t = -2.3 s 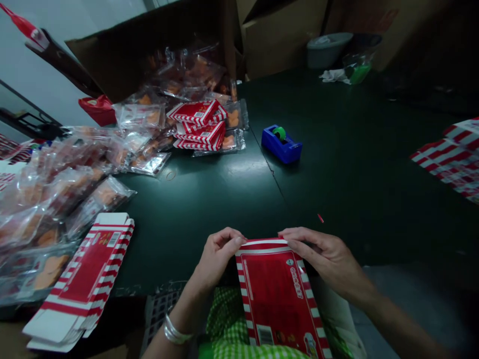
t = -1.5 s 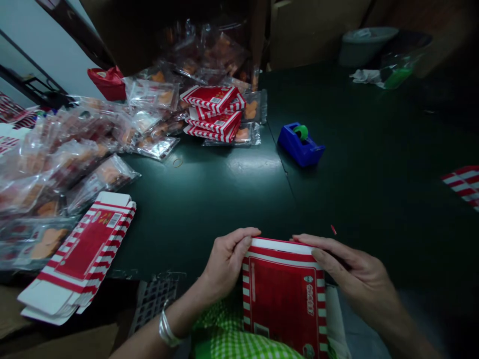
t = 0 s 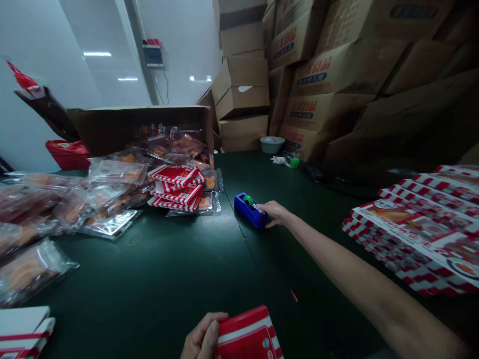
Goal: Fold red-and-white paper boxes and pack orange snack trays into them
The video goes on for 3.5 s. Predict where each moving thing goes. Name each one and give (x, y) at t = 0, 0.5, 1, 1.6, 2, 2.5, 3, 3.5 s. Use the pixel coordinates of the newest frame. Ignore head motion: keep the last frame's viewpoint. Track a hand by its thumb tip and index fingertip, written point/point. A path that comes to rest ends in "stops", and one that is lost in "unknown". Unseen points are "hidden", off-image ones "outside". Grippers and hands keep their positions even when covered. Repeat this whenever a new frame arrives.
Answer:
red-and-white paper box: hidden hidden hidden (259, 313) (261, 313) outside outside (433, 288)
right hand: (258, 204)/(258, 205) (262, 210)/(260, 210) (256, 213)/(256, 215) outside (288, 328)/(279, 331) (316, 278)/(324, 284) outside/(313, 355) outside/(478, 297)

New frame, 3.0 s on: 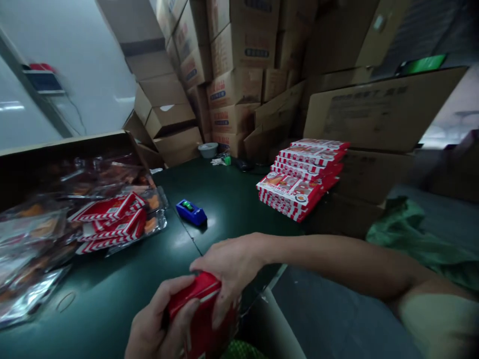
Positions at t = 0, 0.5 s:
red-and-white paper box: (206, 317) (280, 216)
left hand: (189, 297)/(191, 283) (232, 199)/(225, 191)
right hand: (215, 332)/(207, 289) (304, 209)/(296, 212)

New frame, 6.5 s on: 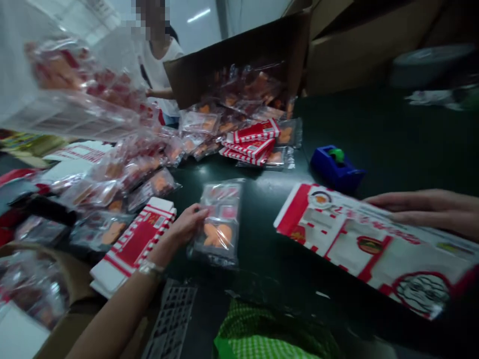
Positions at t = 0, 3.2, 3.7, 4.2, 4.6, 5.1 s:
red-and-white paper box: hidden hidden hidden (367, 284) (343, 279) (313, 290)
wrapped orange snack tray: hidden (221, 232) (234, 219) (276, 188) (284, 215) (284, 215)
left hand: (213, 215)/(210, 217) (184, 271)/(176, 254) (237, 239)/(228, 215) (270, 194)/(263, 185) (307, 285)/(316, 269) (258, 229)/(252, 204)

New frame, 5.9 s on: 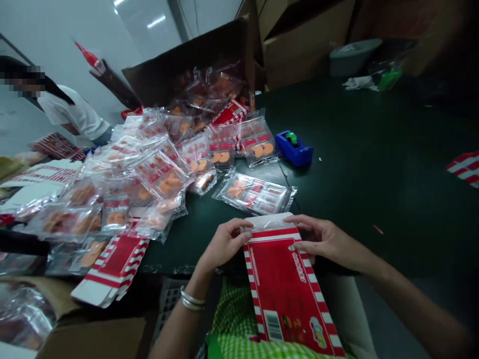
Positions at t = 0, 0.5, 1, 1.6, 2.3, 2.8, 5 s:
red-and-white paper box: (288, 289) (290, 285) (277, 252) (292, 300) (291, 289) (289, 278) (287, 251)
left hand: (252, 235)/(254, 230) (253, 242)/(250, 220) (251, 234)/(252, 241) (266, 238)/(264, 245) (271, 234)/(275, 240) (259, 228)/(268, 228) (263, 224)/(265, 228)
right hand: (293, 243)/(282, 223) (302, 250)/(308, 252) (300, 245)/(292, 234) (308, 243)/(316, 254) (300, 235)/(305, 238) (312, 239)/(309, 239) (348, 162)/(346, 164)

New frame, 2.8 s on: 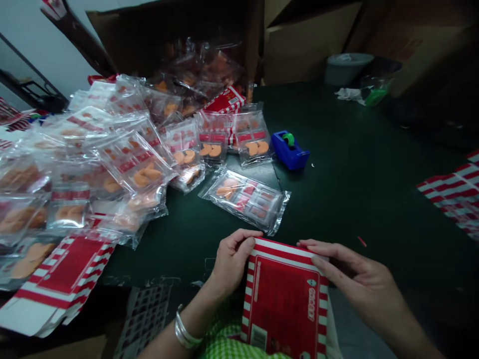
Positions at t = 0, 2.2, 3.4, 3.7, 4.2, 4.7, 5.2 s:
red-and-white paper box: (284, 301) (280, 263) outside outside (426, 278) (340, 242) outside
right hand: (314, 258)/(307, 255) (345, 173)/(341, 175) outside/(375, 321) outside outside/(397, 315) (406, 227)/(388, 229) outside

